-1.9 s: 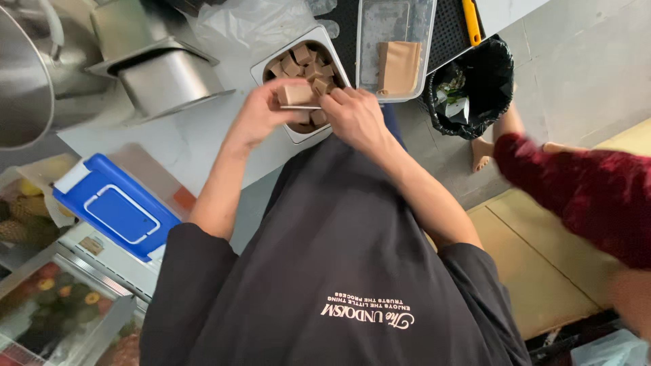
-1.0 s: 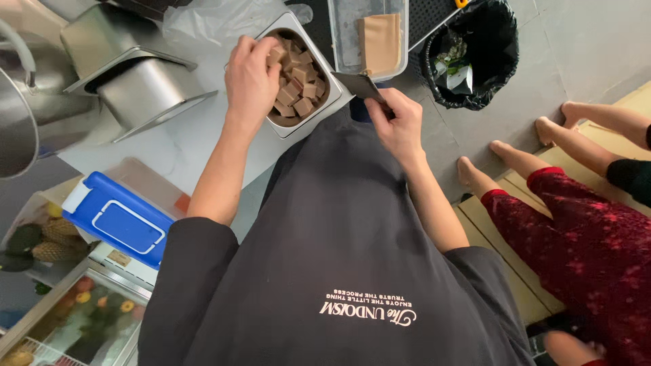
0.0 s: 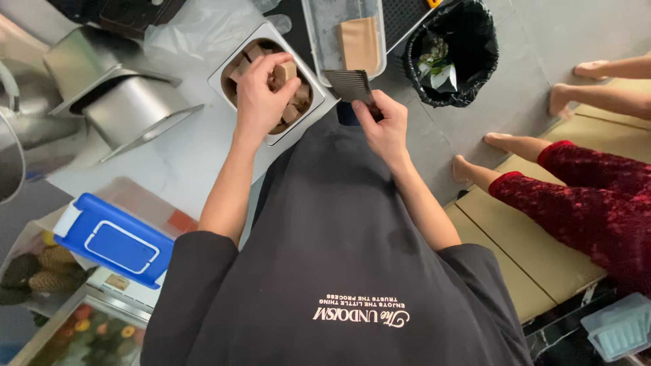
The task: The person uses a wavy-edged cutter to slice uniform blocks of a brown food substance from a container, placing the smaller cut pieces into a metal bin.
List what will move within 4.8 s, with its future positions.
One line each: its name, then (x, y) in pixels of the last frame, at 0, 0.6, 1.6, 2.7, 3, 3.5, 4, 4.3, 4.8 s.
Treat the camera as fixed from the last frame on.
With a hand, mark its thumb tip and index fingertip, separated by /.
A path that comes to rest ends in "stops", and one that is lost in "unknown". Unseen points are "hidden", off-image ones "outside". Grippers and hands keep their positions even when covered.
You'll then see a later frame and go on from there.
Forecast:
wavy-edged metal cutter: (350, 85) (388, 68) (394, 27) (408, 18) (415, 13) (429, 21) (424, 32) (359, 50) (344, 52)
large brown food block: (359, 44) (359, 44) (362, 46) (348, 24) (345, 19) (339, 14) (319, 33) (336, 36) (339, 40)
left hand: (293, 80)/(293, 61) (291, 109)/(285, 92) (368, 50)/(354, 38) (353, 26)/outside (341, 8)/outside (328, 6)/outside (306, 33)/(308, 27) (327, 43)/(325, 19) (332, 49)/(328, 17)
right hand: (359, 101)/(370, 114) (384, 88)/(388, 103) (381, 38)/(397, 21) (388, 39)/(402, 28) (397, 36)/(410, 24) (416, 38)/(419, 22) (411, 70)/(418, 58) (376, 90)/(378, 88) (364, 84)/(371, 94)

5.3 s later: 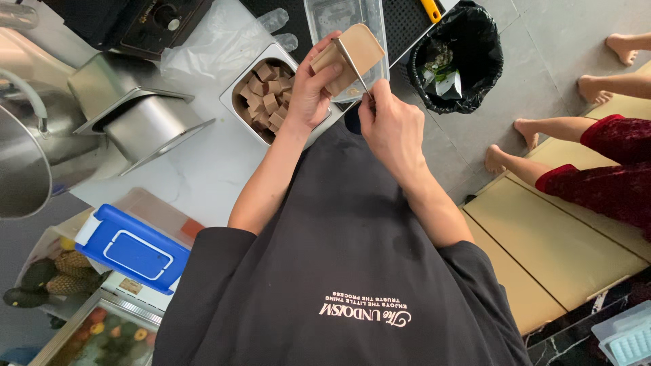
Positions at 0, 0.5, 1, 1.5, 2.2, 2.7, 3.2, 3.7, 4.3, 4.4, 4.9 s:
wavy-edged metal cutter: (352, 65) (352, 66) (349, 63) (349, 64) (349, 55) (363, 47) (338, 70) stops
large brown food block: (348, 57) (348, 58) (346, 57) (346, 60) (341, 58) (316, 61) (327, 67) (329, 70) stops
left hand: (341, 67)/(337, 35) (343, 68)/(337, 35) (342, 65)/(336, 35) (343, 65)/(338, 39) (340, 61)/(330, 43) (317, 57)/(321, 41) (330, 67)/(334, 35) (340, 73)/(339, 38) (343, 78)/(340, 39) (346, 79)/(340, 38) (341, 73)/(340, 38)
right hand: (371, 98)/(378, 104) (368, 98)/(378, 103) (367, 94)/(377, 96) (365, 96)/(372, 94) (358, 90)/(366, 88) (369, 78)/(376, 82) (358, 110)/(365, 109) (357, 106)/(365, 107) stops

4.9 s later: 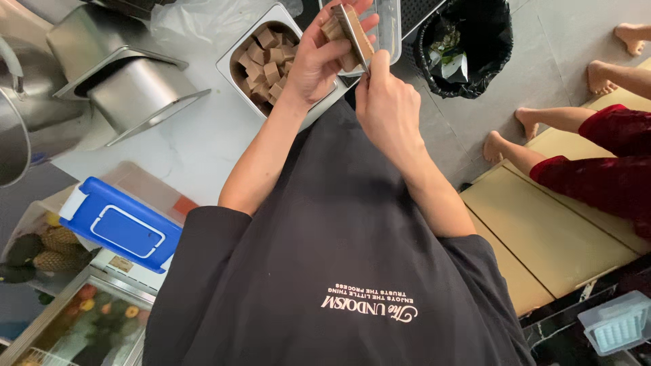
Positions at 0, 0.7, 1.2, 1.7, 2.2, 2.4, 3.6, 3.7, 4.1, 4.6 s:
wavy-edged metal cutter: (352, 37) (350, 33) (349, 30) (347, 28) (363, 28) (365, 29) (380, 40) (392, 40) (426, 34) (421, 35)
large brown food block: (343, 39) (343, 37) (342, 35) (340, 34) (350, 26) (346, 30) (339, 47) (337, 52) (343, 71) (352, 71)
left hand: (352, 42)/(353, 0) (335, 25)/outside (337, 20)/(350, 4) (346, 29)/(350, 3) (351, 31)/(343, 15) (346, 32)/(340, 23) (305, 16)/(357, 14) (307, 19)/(360, 18) (326, 37)/(371, 40) (336, 39)/(382, 42)
right hand: (367, 79)/(377, 78) (365, 73)/(373, 73) (361, 73)/(370, 66) (359, 75)/(365, 65) (366, 66)/(376, 49) (366, 65)/(369, 43) (387, 83)/(390, 76) (391, 78)/(395, 69) (378, 79)/(423, 55) (382, 76)/(419, 50)

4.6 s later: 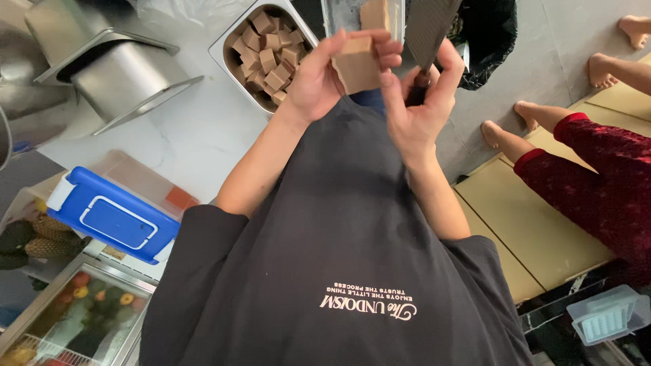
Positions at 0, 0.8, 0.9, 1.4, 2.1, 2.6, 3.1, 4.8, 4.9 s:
wavy-edged metal cutter: (431, 28) (357, 52) (357, 51) (356, 49) (370, 31) (397, 30) (279, 116) (332, 42) (363, 36)
large brown food block: (357, 65) (342, 43) (342, 43) (345, 44) (343, 18) (311, 46) (260, 98) (258, 55) hidden
left hand: (341, 31)/(389, 35) (317, 7)/(370, 10) (318, 7)/(370, 9) (320, 4)/(373, 7) (357, 30)/(353, 16) (309, 44)/(326, 35) (264, 112)/(267, 93) (260, 57)/(249, 31) (271, 51)/(266, 28)
right hand: (388, 71)/(429, 45) (375, 93)/(378, 90) (374, 93)/(378, 89) (368, 89)/(377, 91) (376, 67)/(381, 40) (397, 58)/(397, 65) (312, 119)/(304, 112) (346, 66)/(360, 75) (368, 62)/(372, 68)

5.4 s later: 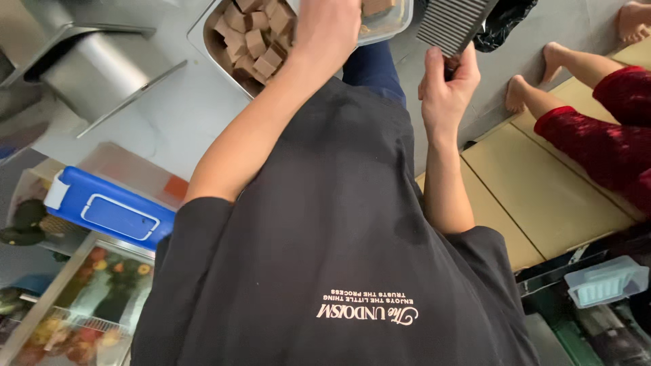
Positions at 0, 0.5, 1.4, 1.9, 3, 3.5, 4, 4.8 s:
wavy-edged metal cutter: (453, 22) (462, 39) (276, 94) (287, 100) (416, 30) (478, 41) (478, 43) (372, 34)
brown food slab: (377, 6) (377, 6) (377, 6) (377, 6) (377, 6) outside outside (333, 35)
brown food strip: hidden hidden (280, 66) (285, 81) (227, 30) hidden hidden hidden
right hand: (435, 47)/(438, 58) (440, 72)/(443, 81) (308, 100)/(300, 97) (319, 109)/(322, 113) (407, 65)/(415, 83) (452, 74)/(452, 88) (453, 76)/(454, 89) (370, 78)/(372, 80)

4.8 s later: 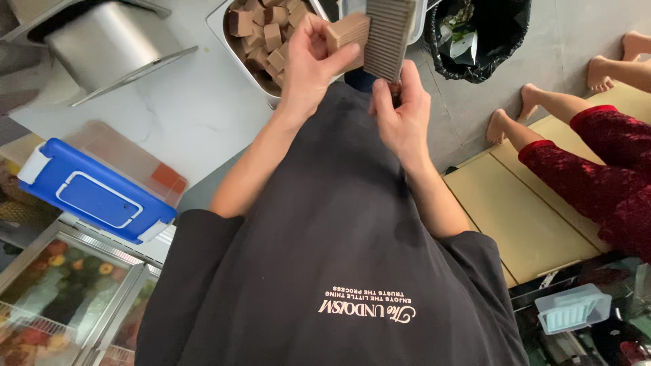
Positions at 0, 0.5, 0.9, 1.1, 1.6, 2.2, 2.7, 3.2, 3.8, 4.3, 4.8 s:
wavy-edged metal cutter: (389, 39) (338, 60) (342, 65) (342, 66) (337, 53) (337, 51) (359, 52) (322, 79) (284, 118) (283, 99) (319, 78)
brown food slab: (348, 39) (332, 44) (334, 48) (334, 49) (331, 47) (332, 44) (329, 54) (322, 54) (287, 101) (285, 86) (280, 76)
left hand: (356, 48)/(332, 41) (327, 53)/(328, 19) (331, 58)/(328, 37) (330, 59)/(327, 31) (331, 57)/(329, 34) (332, 54)/(329, 23) (326, 62)/(328, 28) (324, 74)/(323, 43) (297, 119)/(288, 89) (298, 102)/(287, 72) (279, 78)/(287, 45)
right hand: (382, 81)/(384, 83) (364, 100)/(355, 90) (359, 96)/(354, 88) (358, 96)/(353, 87) (355, 90)/(359, 86) (357, 89)/(348, 52) (384, 75)/(377, 67) (355, 65)/(353, 71) (318, 111)/(311, 106) (312, 96)/(309, 91) (346, 84)/(337, 79)

